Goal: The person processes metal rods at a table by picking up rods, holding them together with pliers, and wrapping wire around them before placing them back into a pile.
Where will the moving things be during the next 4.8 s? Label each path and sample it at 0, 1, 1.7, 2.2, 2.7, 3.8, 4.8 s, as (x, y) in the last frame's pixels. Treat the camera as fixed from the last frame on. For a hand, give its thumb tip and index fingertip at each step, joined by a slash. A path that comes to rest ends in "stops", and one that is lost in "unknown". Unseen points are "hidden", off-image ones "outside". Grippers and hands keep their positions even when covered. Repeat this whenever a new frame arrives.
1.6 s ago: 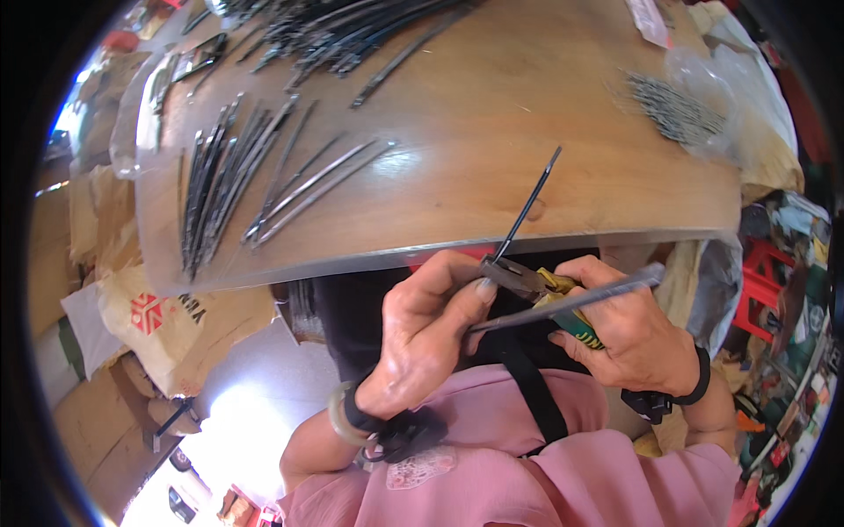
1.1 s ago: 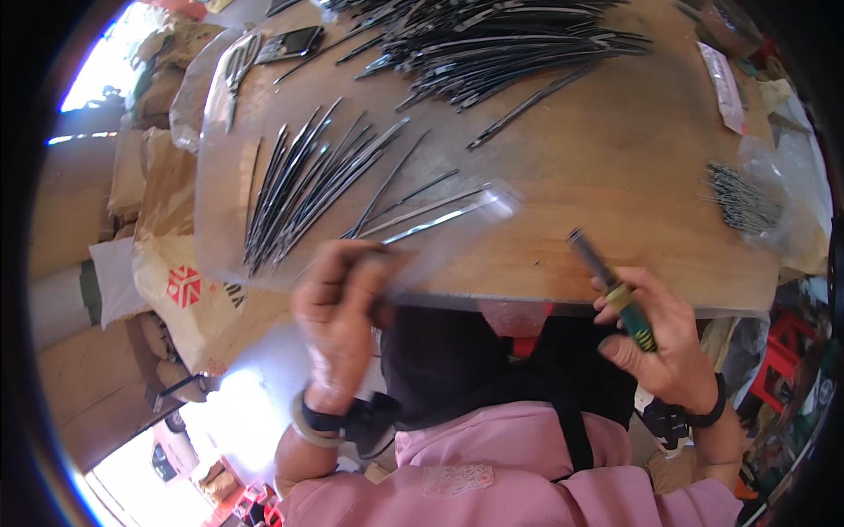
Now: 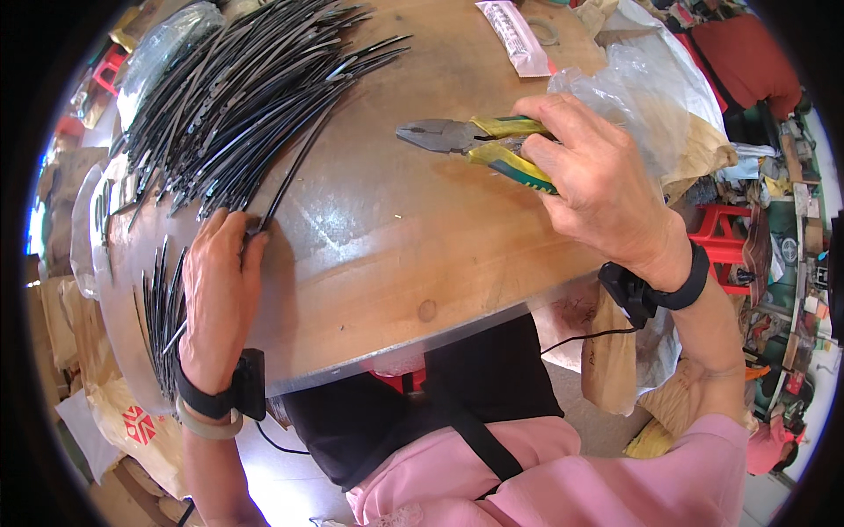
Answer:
yellow-green pliers: (483, 141) (620, 254) (434, 319) (424, 344) (511, 322) (494, 249) (603, 196)
hinged dark metal rod pair: (295, 165) (251, 325) (390, 355) (361, 364) (388, 337) (248, 362) (239, 308)
thin silver wire: hidden hidden (430, 374) (402, 417) hidden hidden hidden
left hand: (253, 236)/(250, 231) (288, 435)/(299, 357) (413, 409)/(409, 416) (386, 397)/(404, 364) (397, 374)/(413, 369) (255, 387)/(264, 385) (223, 205)/(220, 195)
right hand: (550, 167)/(540, 152) (643, 287)/(625, 273) (483, 343)/(482, 315) (494, 359)/(477, 343) (492, 358)/(506, 333) (513, 300)/(509, 259) (573, 254)/(573, 243)

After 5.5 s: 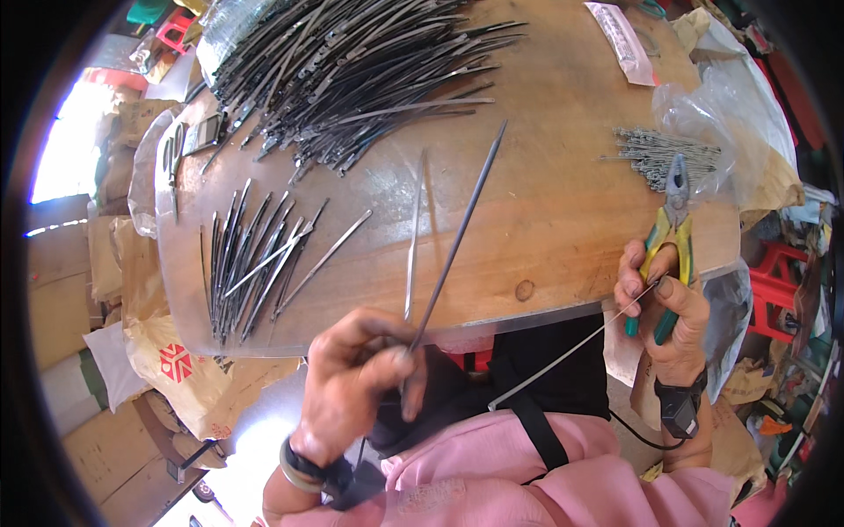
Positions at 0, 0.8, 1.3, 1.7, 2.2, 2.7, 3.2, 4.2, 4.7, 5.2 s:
yellow-green pliers: (671, 233) (586, 293) (550, 302) (518, 324) (551, 342) (530, 308) (586, 147) (688, 220) (503, 181) (286, 304)
hinged dark metal rod pair: (433, 283) (459, 318) (460, 312) (497, 294) (530, 358) (396, 356) (322, 249) stops
hinged dark metal rod pair: hidden hidden hidden hidden hidden hidden hidden (431, 198) (321, 326) (245, 374)
thin silver wire: (575, 348) (540, 352) (504, 374) (457, 412) hidden hidden hidden hidden hidden hidden
left hand: (406, 353)/(400, 320) (501, 383)/(504, 373) (482, 378)/(498, 350) (511, 342)/(518, 341) (484, 347)/(492, 342) (368, 339)/(370, 338) (293, 233)/(290, 210) (395, 284)/(400, 244) (351, 420)/(359, 372) (280, 422)/(283, 398)
right hand: (667, 289)/(656, 274) (607, 331)/(608, 306) (594, 332)/(591, 308) (575, 337)/(567, 320) (565, 391)/(567, 354) (558, 336)/(566, 299) (647, 180)/(640, 159) (659, 255)/(651, 246) (508, 245)/(505, 225) (322, 304)/(304, 293)

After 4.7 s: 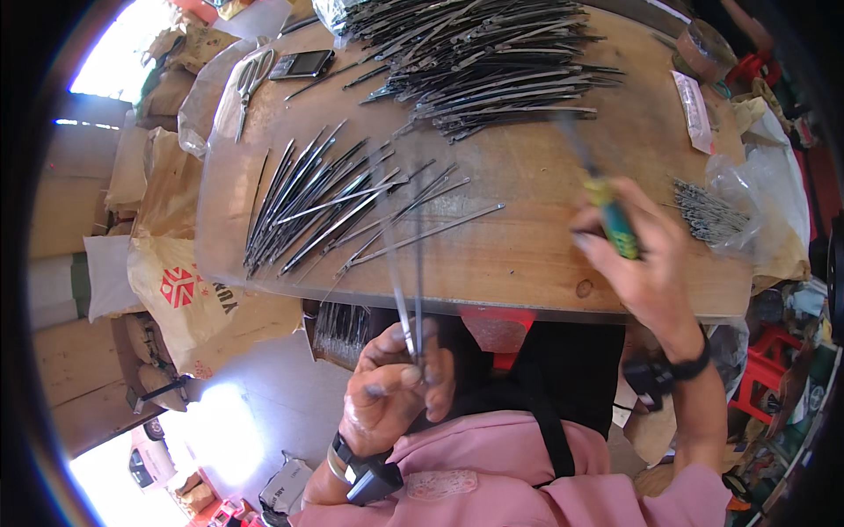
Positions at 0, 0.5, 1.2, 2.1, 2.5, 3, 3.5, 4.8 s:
yellow-green pliers: (597, 191) (354, 247) (331, 275) (651, 236) (685, 267) (640, 273) (640, 276) (623, 305)
hinged dark metal rod pair: (406, 270) (282, 307) (287, 321) (537, 345) (541, 303) (525, 305) (516, 314) (522, 330)
thin silver wire: hidden (330, 287) hidden (563, 297) (566, 297) (503, 301) (515, 310) (580, 349)
left hand: (408, 371)/(429, 323) (307, 366)/(318, 341) (310, 377)/(319, 354) (553, 364)/(579, 332) (548, 306)/(568, 292) (522, 305)/(541, 294) (509, 313)/(530, 298) (535, 389)/(541, 390)
right hand: (589, 242)/(590, 226) (395, 256)/(382, 239) (357, 282)/(355, 272) (621, 265)/(615, 239) (638, 310)/(638, 291) (591, 322)/(594, 307) (604, 316)/(606, 305) (636, 334)/(643, 312)

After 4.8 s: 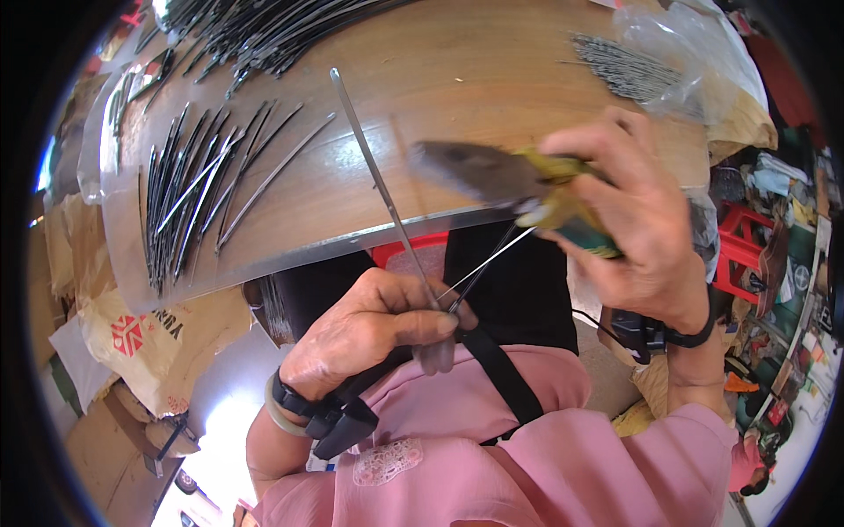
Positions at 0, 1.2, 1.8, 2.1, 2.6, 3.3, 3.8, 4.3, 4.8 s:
yellow-green pliers: (530, 190) (547, 219) (487, 269) (438, 243) (454, 242) (563, 100) (572, 97) (613, 106) (566, 41)
hinged dark metal rod pair: (272, 178) (272, 178) (272, 178) (272, 178) (272, 178) (272, 178) (247, 145) hidden hidden
hinged dark metal rod pair: (255, 158) (255, 158) (255, 158) (255, 158) (255, 158) (255, 158) (243, 143) hidden hidden
hinged dark metal rod pair: (411, 257) (412, 242) (445, 273) (344, 211) (309, 191) (232, 169) (235, 153) hidden hidden
hinged dark metal rod pair: hidden hidden hidden hidden hidden hidden hidden (344, 27) (395, 136)
left hand: (448, 326)/(462, 323) (444, 263)/(459, 276) (417, 266)/(431, 260) (335, 247)/(361, 245) (338, 186)/(376, 173) (237, 226)/(231, 214) (251, 182)/(230, 145) (250, 78)/(254, 55) (305, 201)/(305, 186)
right hand: (563, 226)/(563, 193) (531, 236)/(534, 207) (512, 319)/(512, 274) (460, 307)/(461, 256) (436, 308)/(452, 272) (535, 146)/(535, 150) (550, 145)/(546, 151) (603, 152)/(596, 154) (600, 71)/(596, 58)

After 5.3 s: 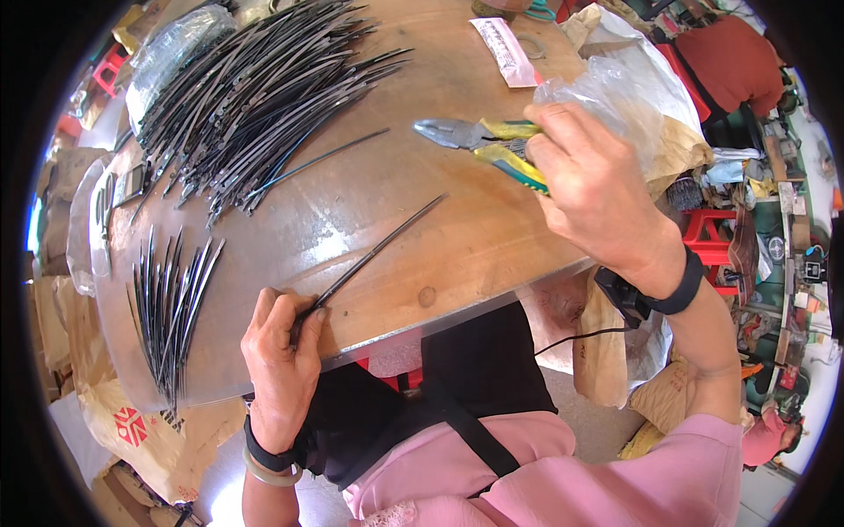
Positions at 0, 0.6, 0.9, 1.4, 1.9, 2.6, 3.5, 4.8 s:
yellow-green pliers: (485, 142) (623, 201) (600, 228) (599, 239) (441, 320) (459, 356) (430, 362) (480, 179)
hinged dark metal rod pair: (369, 256) (252, 282) (267, 333) (379, 363) (390, 360) (417, 333) (400, 367) (238, 368)
thin silver wire: hidden (502, 239) (495, 275) (480, 336) (439, 367) hidden hidden hidden
left hand: (315, 315)/(307, 308) (274, 374)/(283, 354) (289, 418)/(300, 359) (407, 391)/(402, 372) (424, 404)/(413, 411) (430, 370)/(442, 374) (379, 369)/(378, 380) (240, 379)/(237, 378)
right hand: (546, 171)/(543, 152) (597, 240)/(594, 228) (616, 265)/(603, 254) (574, 296)/(565, 277) (487, 345)/(480, 322) (490, 351)/(489, 336) (464, 395)/(461, 366) (504, 222)/(500, 197)

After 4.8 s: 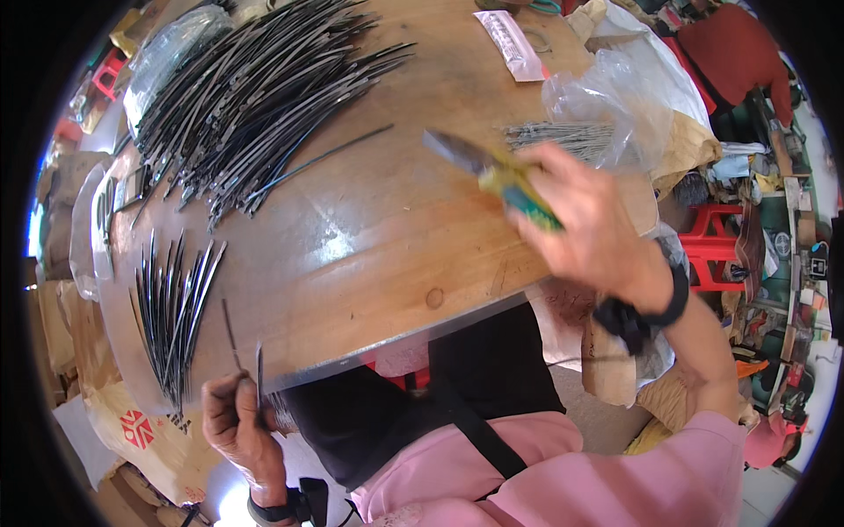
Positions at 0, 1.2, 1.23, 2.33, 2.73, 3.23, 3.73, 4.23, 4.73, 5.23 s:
yellow-green pliers: (496, 177) (625, 221) (625, 224) (543, 271) (523, 306) (470, 334) (449, 363) (492, 358) (460, 374) (450, 366)
hinged dark metal rod pair: (245, 369) (253, 325) stops
hinged dark metal rod pair: hidden (320, 229) (332, 257) (406, 362) (407, 363) (398, 373) (441, 344) (435, 381) (429, 381) (405, 349)
thin silver wire: hidden hidden hidden (476, 356) (473, 370) (445, 389) (405, 461) hidden hidden hidden
left hand: (247, 381)/(244, 380) (287, 291)/(290, 301) (299, 319)/(301, 329) (436, 401)/(437, 395) (436, 405)/(430, 406) (427, 422)/(436, 400) (451, 390)/(462, 399) (408, 389)/(420, 380) (397, 380)/(406, 370) (376, 370)/(389, 370)
right hand: (520, 222)/(517, 196) (614, 253)/(604, 240) (615, 258)/(606, 244) (520, 336)/(513, 321) (519, 350)/(515, 338) (510, 357)/(498, 334) (495, 372)/(488, 354) (496, 409)/(493, 369) (486, 410)/(474, 381) (471, 408)/(453, 375)

